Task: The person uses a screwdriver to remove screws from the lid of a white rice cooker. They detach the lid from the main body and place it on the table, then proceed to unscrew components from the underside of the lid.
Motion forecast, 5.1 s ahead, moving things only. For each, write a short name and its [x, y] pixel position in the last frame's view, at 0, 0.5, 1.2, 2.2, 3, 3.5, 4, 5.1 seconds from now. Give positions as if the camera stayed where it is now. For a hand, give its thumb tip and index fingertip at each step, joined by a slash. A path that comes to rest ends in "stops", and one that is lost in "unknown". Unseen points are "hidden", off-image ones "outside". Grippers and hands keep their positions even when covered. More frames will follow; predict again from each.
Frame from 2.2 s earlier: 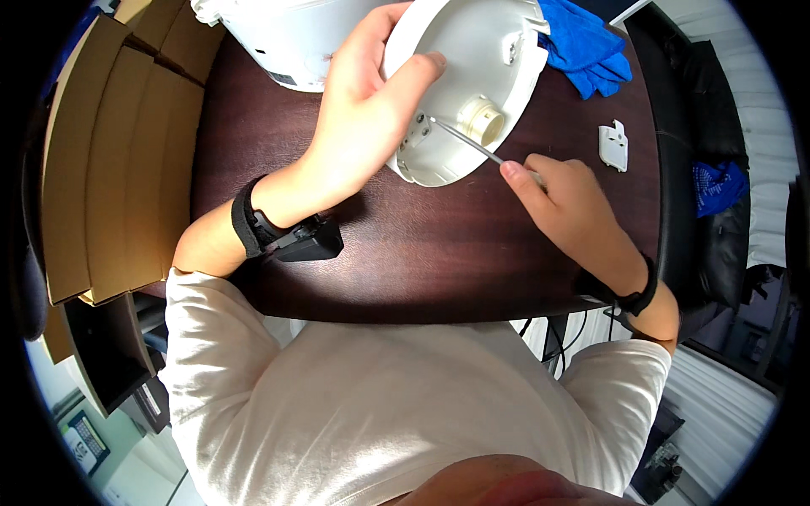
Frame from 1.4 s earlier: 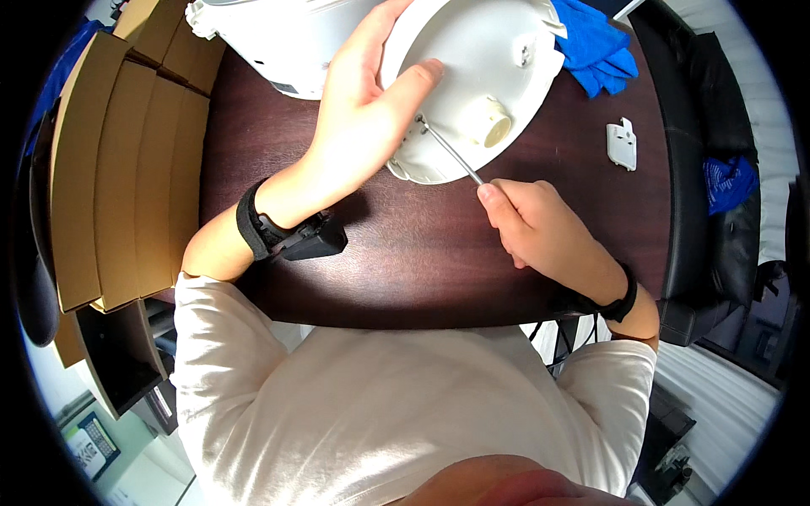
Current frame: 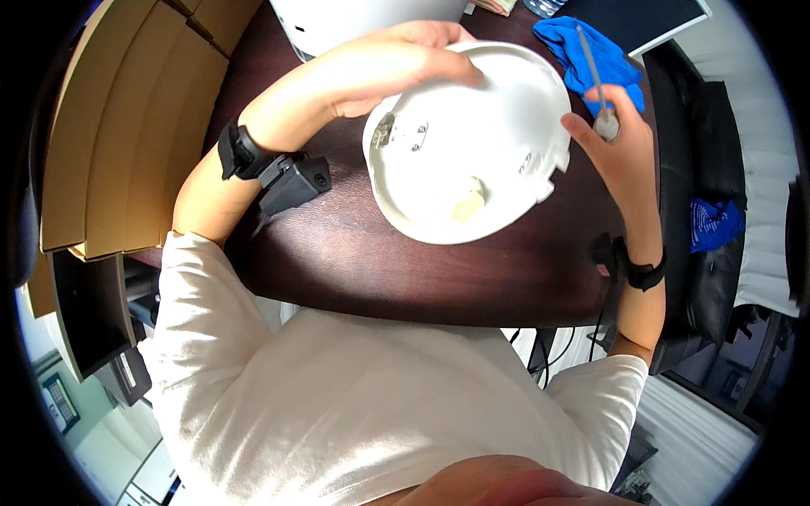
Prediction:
white round rice cooker lid: [467, 142] [480, 171] [498, 104] [504, 147] [497, 187] [515, 132] [511, 133] [503, 124]
gray-handled screwdriver: [604, 111] [584, 131] [577, 158] [581, 197] [548, 220] [543, 206] [542, 208] [525, 182]
left hand: [482, 79]/[486, 70] [463, 99]/[456, 101] [458, 53]/[474, 27] [471, 100]/[483, 81] [479, 119]/[480, 125] [472, 82]/[478, 81] [467, 82]/[474, 82] [460, 72]/[466, 69]
right hand: [561, 116]/[581, 111] [558, 135]/[571, 149] [568, 163]/[571, 170] [579, 184]/[576, 216] [548, 221]/[552, 234] [540, 208]/[552, 217] [538, 214]/[552, 221] [517, 181]/[526, 190]

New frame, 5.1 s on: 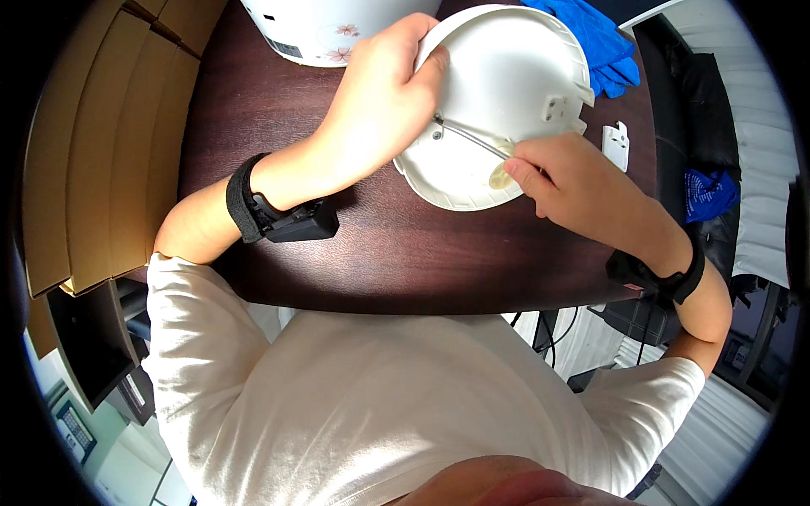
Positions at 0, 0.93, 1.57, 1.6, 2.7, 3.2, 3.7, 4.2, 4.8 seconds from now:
gray-handled screwdriver: [521, 166] [507, 185] [508, 186] [509, 187] [568, 134] [512, 180] [508, 169] stops
left hand: [444, 51]/[450, 48] [444, 52]/[449, 52] [446, 53]/[452, 51] [445, 54]/[451, 51] [455, 47]/[456, 27] [448, 41]/[452, 19] [446, 40]/[449, 19] stops
right hand: [513, 165]/[522, 174] [489, 172]/[508, 218] [488, 172]/[504, 219] [488, 171]/[504, 219] [514, 133]/[546, 130] [490, 164]/[515, 205] [486, 156]/[509, 195] [490, 151]/[508, 188] [488, 151]/[509, 184]

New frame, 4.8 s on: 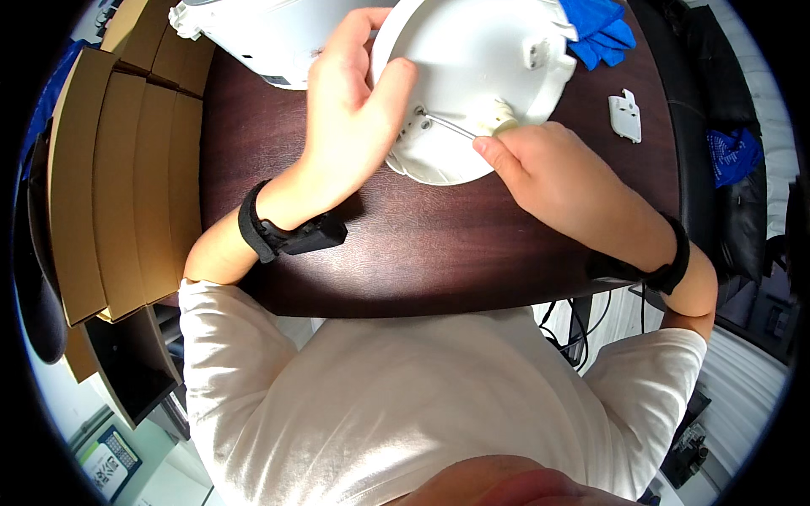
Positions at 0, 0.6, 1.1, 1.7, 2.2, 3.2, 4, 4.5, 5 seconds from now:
white round rice cooker lid: [473, 81] [458, 72] hidden hidden [454, 67] stops
gray-handled screwdriver: [504, 154] [535, 125] [484, 177] [481, 178] [471, 198] [494, 175] [480, 171] [534, 117] [487, 177]
left hand: [397, 54]/[406, 20] [384, 44]/[390, 14] unknown
right hand: [478, 142]/[510, 172] [485, 127]/[528, 135] [457, 146]/[493, 195] [459, 149]/[490, 197] [446, 153]/[471, 207] [468, 140]/[500, 193] [455, 143]/[479, 196] [490, 115]/[522, 125] [464, 143]/[495, 195]

